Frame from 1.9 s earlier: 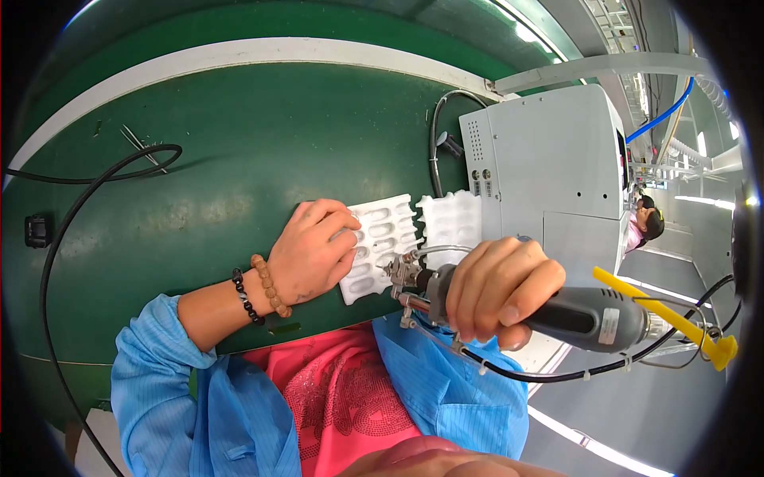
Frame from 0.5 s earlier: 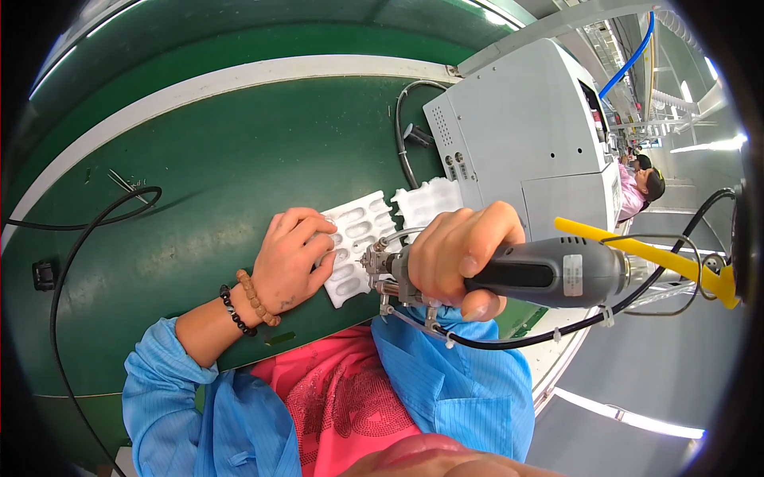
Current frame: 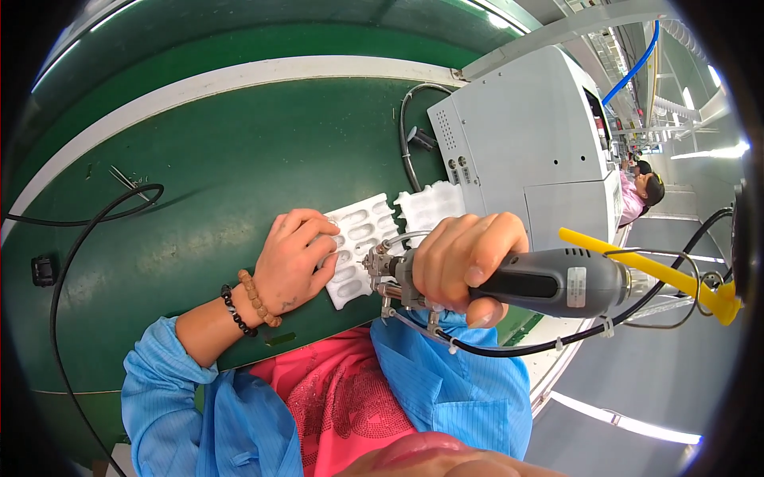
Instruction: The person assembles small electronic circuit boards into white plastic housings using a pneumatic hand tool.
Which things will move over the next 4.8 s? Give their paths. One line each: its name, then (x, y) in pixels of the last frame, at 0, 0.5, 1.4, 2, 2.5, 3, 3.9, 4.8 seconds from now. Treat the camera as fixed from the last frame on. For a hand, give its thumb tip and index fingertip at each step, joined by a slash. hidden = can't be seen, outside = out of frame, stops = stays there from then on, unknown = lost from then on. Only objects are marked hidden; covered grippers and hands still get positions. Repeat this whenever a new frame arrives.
gray pneumatic screwdriver: (525, 280) (531, 282) (527, 264) (521, 268) (524, 269) (523, 269) (515, 276) (512, 278)
right hand: (472, 343)/(480, 276) (484, 334)/(487, 279) (518, 320)/(508, 268) (508, 322)/(499, 272) (506, 319)/(500, 271) (503, 321)/(498, 270) (495, 325)/(491, 271) (493, 329)/(487, 274)

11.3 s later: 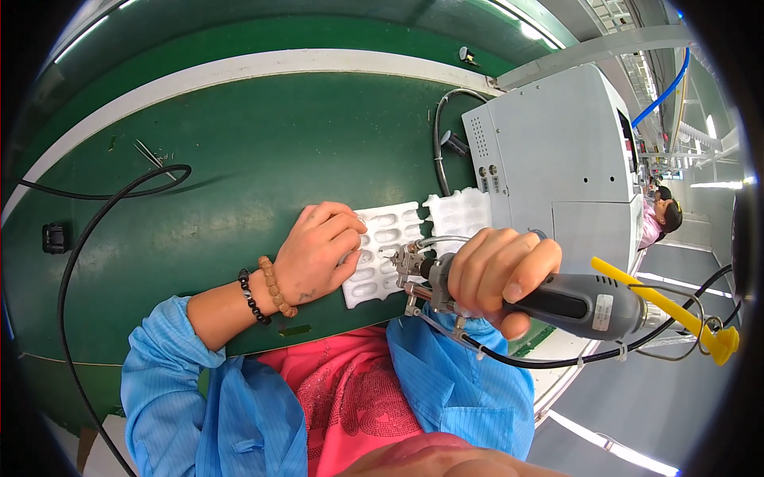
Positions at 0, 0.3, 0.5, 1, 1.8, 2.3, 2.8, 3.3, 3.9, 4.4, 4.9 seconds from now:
gray pneumatic screwdriver: hidden hidden (545, 296) (568, 298) (575, 279) (553, 299) (549, 287) (513, 249) (464, 231) (458, 225) (576, 283)
small green circuit board assembly: (466, 55) (466, 55) (466, 55) (466, 55) (449, 54) (406, 217) (390, 222) (364, 218) (363, 215) (359, 218) (366, 215)
left hand: (354, 253)/(352, 250) (354, 252)/(352, 249) (353, 255)/(351, 251) (397, 125)/(397, 114) (439, 51)/(438, 43) (368, 219)/(375, 205) (365, 231)/(370, 210) (366, 237)/(371, 206) (369, 236)/(370, 209) (366, 238)/(373, 211) (368, 238)/(367, 215)

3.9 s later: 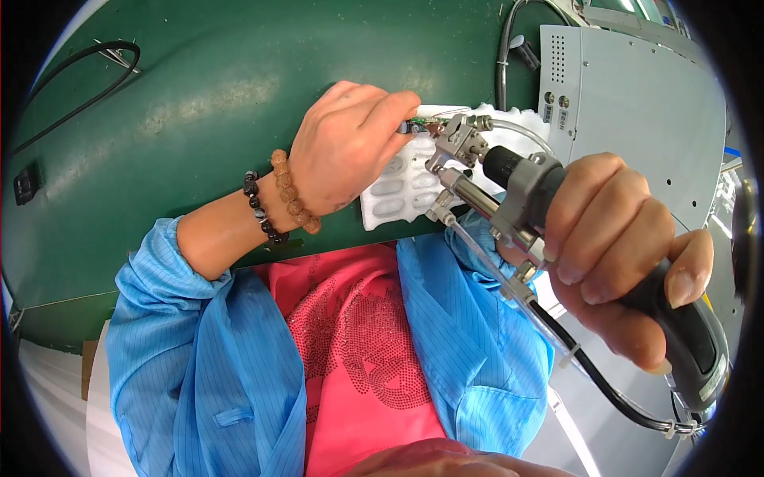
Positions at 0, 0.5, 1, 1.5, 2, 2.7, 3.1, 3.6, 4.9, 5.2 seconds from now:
gray pneumatic screwdriver: (621, 262) (624, 258) (655, 333) (640, 336) (644, 321) (665, 304) (655, 313) (647, 310) (638, 296) (635, 272)
small green circuit board assembly: (420, 124) (413, 127) (428, 128) outside hidden hidden hidden hidden hidden hidden
small green circuit board assembly: hidden hidden hidden outside outside outside outside outside (475, 165) (459, 153)
left hand: (403, 138)/(415, 106) (399, 141)/(418, 110) (401, 141)/(407, 112) outside outside outside outside outside (411, 142)/(418, 111) (410, 143)/(421, 110)
right hand: (612, 422)/(668, 300) (610, 424)/(668, 293) (646, 428)/(687, 368) (607, 370)/(637, 318) (615, 352)/(640, 307) (650, 333)/(660, 279) (637, 347)/(660, 303) (627, 357)/(644, 308) (635, 371)/(675, 303) (638, 361)/(677, 291)

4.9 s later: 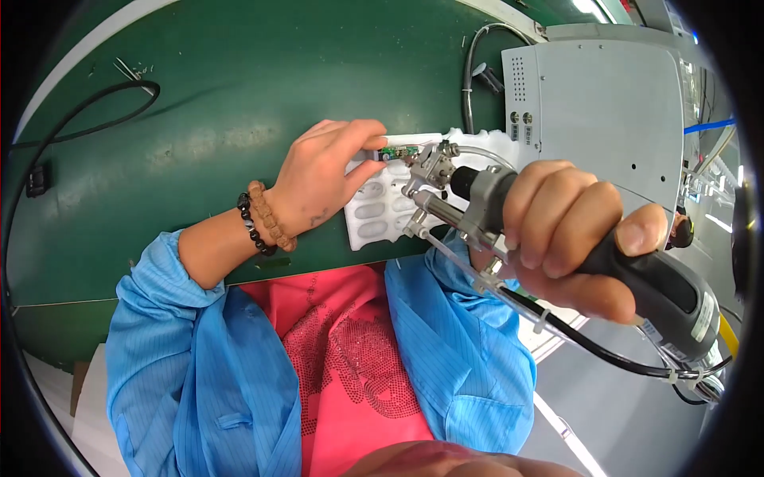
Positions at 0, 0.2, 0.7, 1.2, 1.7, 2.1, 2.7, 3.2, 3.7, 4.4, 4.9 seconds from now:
gray pneumatic screwdriver: (591, 256) (580, 231) (565, 212) (614, 286) (625, 296) (622, 279) (592, 291) (594, 263) (600, 233) (609, 212) (612, 296)
small green circuit board assembly: (396, 153) (387, 148) (382, 151) (385, 150) outside hidden hidden hidden hidden hidden hidden
small green circuit board assembly: (591, 24) (591, 24) (591, 24) (591, 24) (591, 24) outside (432, 130) (400, 155) (390, 146) (400, 150) outside
left hand: (376, 165)/(379, 134) (376, 166)/(382, 133) (376, 169)/(383, 137) (372, 165)/(376, 142) outside outside (380, 124)/(377, 104) (372, 165)/(374, 145) (375, 162)/(378, 140) (373, 164)/(380, 139) outside
right hand: (612, 351)/(636, 247) (613, 338)/(632, 230) (613, 324)/(614, 199) (631, 390)/(661, 320) (619, 364)/(627, 287) (615, 351)/(614, 280) (592, 366)/(612, 296) (608, 355)/(631, 263) (626, 341)/(648, 229) (639, 326)/(647, 212) (618, 375)/(642, 299)

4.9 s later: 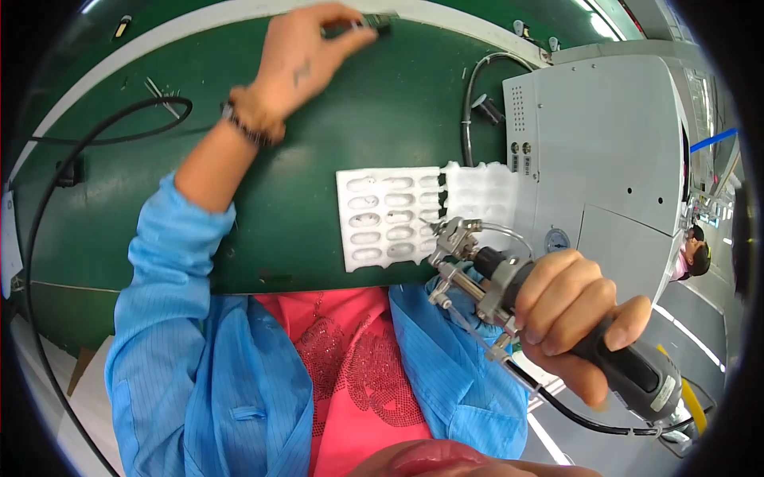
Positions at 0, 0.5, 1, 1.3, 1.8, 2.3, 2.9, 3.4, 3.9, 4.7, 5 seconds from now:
gray pneumatic screwdriver: (585, 334) (605, 312) (616, 306) (607, 327) (584, 330) (568, 324) (545, 261) (542, 254) (603, 336) (610, 314) (612, 310)
small green circuit board assembly: (372, 26) outside outside stops
small green circuit board assembly: (522, 30) (522, 30) (534, 7) (509, 37) (391, 179) (399, 201) (381, 183) (381, 180) (374, 180) outside outside
small green circuit board assembly: (555, 45) (555, 45) (555, 45) (555, 45) (555, 45) (555, 45) (555, 45) (555, 45) (555, 45) (483, 12) (489, 5)
left hand: (365, 39)/(354, 25) (491, 14)/(494, 1) (512, 18)/(509, 5) (480, 65)/(476, 46) (361, 168)/(362, 144) (384, 195)/(386, 173) (380, 199)/(389, 176) (387, 197)/(388, 176) (386, 200)/(387, 178) (482, 16)/(486, 5) (479, 2)/outside
right hand: (585, 416)/(617, 339) (595, 391)/(618, 312) (598, 380)/(614, 304) (578, 394)/(602, 316) (579, 414)/(615, 330) (566, 420)/(602, 338) (567, 390)/(589, 264) (561, 384)/(576, 246) (602, 427)/(641, 339) (593, 389)/(617, 315) (597, 389)/(622, 312)

